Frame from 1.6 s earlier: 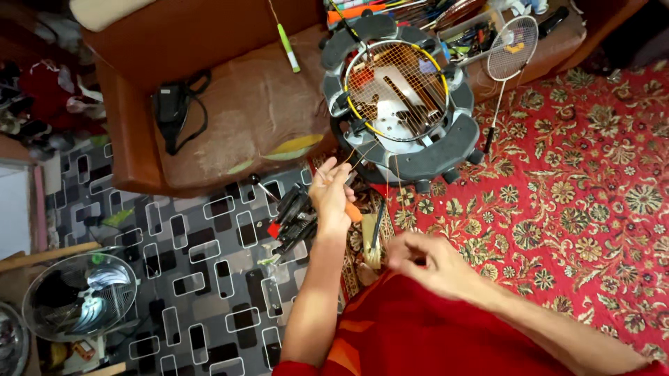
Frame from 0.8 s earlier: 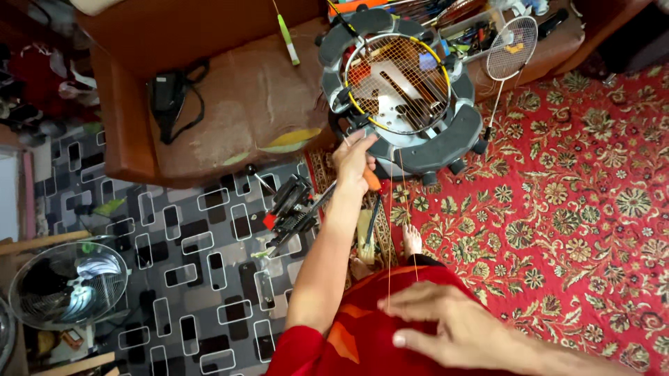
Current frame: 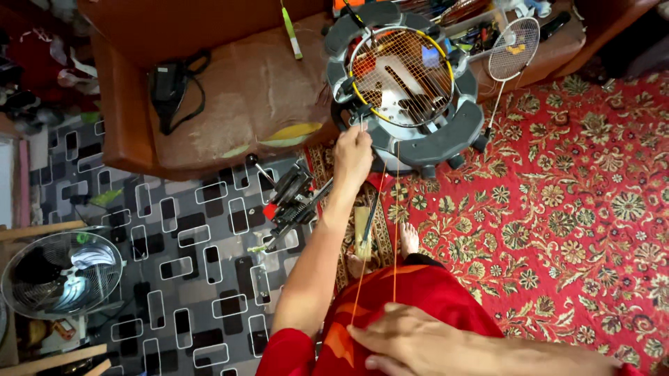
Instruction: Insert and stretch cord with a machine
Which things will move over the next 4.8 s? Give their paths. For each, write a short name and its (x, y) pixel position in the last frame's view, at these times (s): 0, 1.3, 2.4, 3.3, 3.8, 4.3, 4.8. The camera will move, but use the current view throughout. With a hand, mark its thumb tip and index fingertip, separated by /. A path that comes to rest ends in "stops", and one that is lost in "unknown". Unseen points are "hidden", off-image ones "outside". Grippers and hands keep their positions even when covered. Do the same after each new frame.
orange-handled stringing hook: (361, 157) (403, 194) (374, 177) (331, 312) (338, 166) (397, 168) (409, 162)
thin orange racket string: (396, 230) (414, 150) (391, 142) (363, 240) (379, 166) (392, 204) (434, 136)
left hand: (366, 135)/(369, 124) (418, 160)/(414, 153) (385, 148)/(380, 145) (344, 324)/(334, 323) (348, 166)/(346, 165) (395, 143)/(395, 139) (401, 137)/(392, 137)
right hand: (370, 362)/(349, 327) (415, 131)/(412, 136) (406, 135)/(406, 131) (386, 149)/(376, 147) (366, 216)/(367, 219) (383, 241)/(383, 244) (458, 147)/(452, 138)

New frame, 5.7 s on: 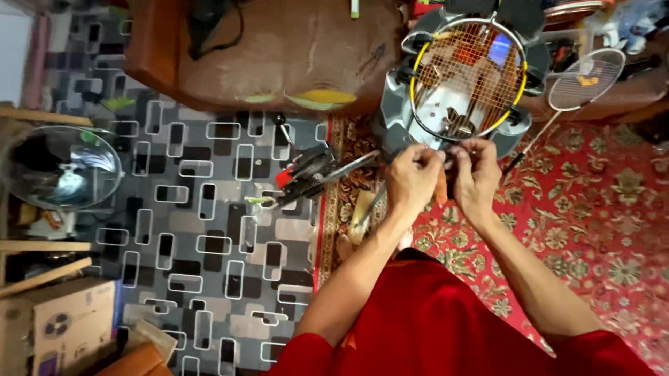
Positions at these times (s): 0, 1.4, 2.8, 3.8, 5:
orange-handled stringing hook: (441, 186) (446, 173) (359, 277) (383, 248) (310, 344)
thin orange racket string: (450, 151) (447, 137) (417, 188) (423, 178) (391, 241)
left hand: (445, 160)/(433, 154) (446, 146)/(434, 142) (384, 264)/(389, 244) (409, 222)/(414, 206) (324, 343)/(326, 340)
right hand: (465, 148)/(465, 143) (465, 128)/(452, 99) (431, 179)/(439, 169) (421, 161)/(424, 170) (424, 187)/(435, 167)

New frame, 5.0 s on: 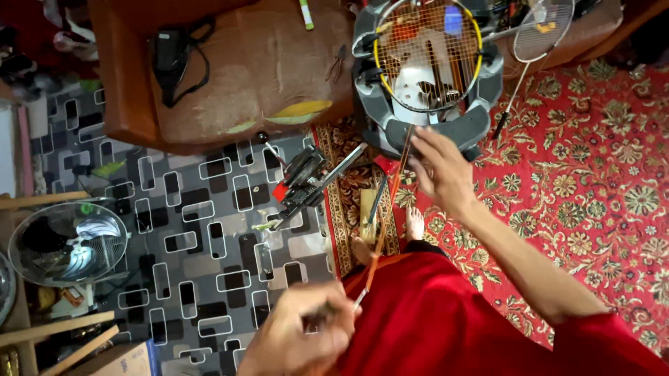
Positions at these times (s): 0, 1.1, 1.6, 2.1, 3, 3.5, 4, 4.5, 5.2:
orange-handled stringing hook: (337, 332) hidden hidden (416, 143) (410, 136) (340, 216) (386, 223) (428, 230) hidden
thin orange racket string: (389, 214) (395, 195) (373, 122) (344, 118) (391, 101) (369, 145) (388, 128) (422, 151) (410, 136)
left hand: (349, 327)/(352, 326) (410, 140)/(409, 131) (413, 139)/(411, 139) (414, 119)/(408, 120) (406, 109)/(396, 116) (352, 183)/(361, 185) (397, 170)/(392, 156) (445, 187)/(444, 195) (389, 149)/(388, 144)
right hand: (411, 162)/(415, 140) (355, 285)/(353, 273) (423, 101)/(422, 98) (398, 101)/(402, 101) (392, 89)/(400, 71) (393, 134)/(393, 121) (424, 133)/(425, 137) (440, 123)/(442, 124) (402, 202)/(398, 173)

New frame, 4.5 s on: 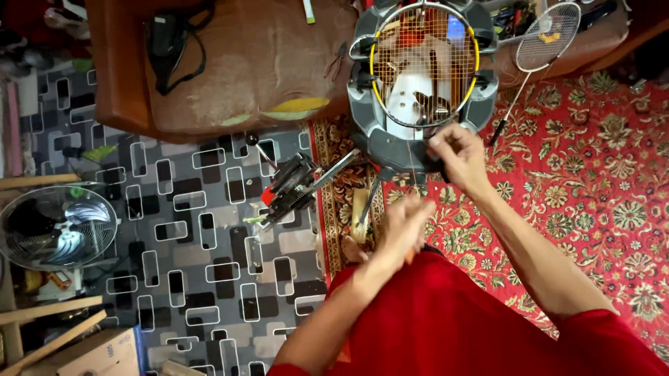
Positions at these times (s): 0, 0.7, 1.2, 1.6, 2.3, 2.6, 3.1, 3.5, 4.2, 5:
orange-handled stringing hook: (414, 247) hidden hidden hidden (400, 179) (404, 172) (414, 150) (402, 158) (310, 265) hidden
thin orange racket string: (413, 167) (401, 153) (414, 223) (413, 160) (395, 205) (395, 214) (397, 204) (391, 200) (376, 168) (375, 171)
left hand: (434, 205)/(432, 212) (379, 165)/(378, 159) (404, 278)/(405, 289) (391, 267)/(398, 268) (397, 148)/(388, 139) (400, 138)/(396, 136) (407, 119)/(398, 128) (394, 129)/(387, 128) (332, 239)/(339, 230) (313, 234)/(309, 230)
right hand: (432, 139)/(435, 141) (388, 220)/(386, 190) (424, 165)/(406, 165) (409, 165)/(398, 162) (385, 242)/(384, 241) (390, 260)/(381, 259) (392, 260)/(383, 253) (382, 258)/(373, 246) (393, 194)/(391, 173) (336, 266)/(337, 263)

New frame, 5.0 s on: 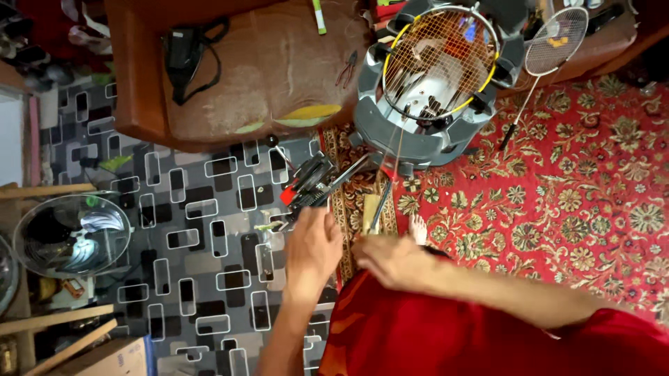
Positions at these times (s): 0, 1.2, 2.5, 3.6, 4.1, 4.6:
orange-handled stringing hook: hidden hidden (377, 240) hidden hidden (429, 172)
thin orange racket string: (397, 167) (412, 126) (398, 162) (427, 152) (420, 176) (419, 127)
left hand: (338, 229)/(333, 225) (416, 137)/(405, 137) (395, 214)/(395, 202) (405, 239)/(413, 234) (411, 155)/(412, 145) (432, 146)/(422, 139)
right hand: (361, 260)/(361, 258) (413, 111)/(413, 105) (411, 155)/(418, 155) (421, 169)/(413, 156) (415, 213)/(409, 202) (431, 106)/(430, 105)

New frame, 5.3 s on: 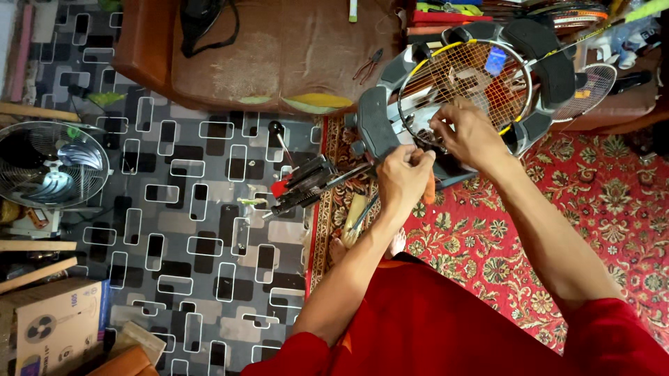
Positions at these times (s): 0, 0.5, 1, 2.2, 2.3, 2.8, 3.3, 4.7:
orange-handled stringing hook: (430, 187) (339, 238) (328, 209) hidden hidden (434, 202) (431, 211) (363, 231)
thin orange racket string: (429, 141) (394, 168) (417, 184) (431, 145) (433, 145) (426, 141) (400, 146) (400, 168)
left hand: (440, 157)/(426, 152) (364, 207)/(373, 207) (332, 224)/(333, 220) (424, 176)/(420, 163) (422, 168)/(420, 153) (437, 170)/(428, 164) (449, 179)/(438, 169) (383, 203)/(382, 193)
right hand: (432, 129)/(437, 129) (425, 158)/(421, 147) (363, 248)/(366, 242) (445, 153)/(448, 143) (443, 153)/(444, 141) (436, 139)/(444, 136) (445, 135)/(445, 124) (425, 158)/(420, 152)

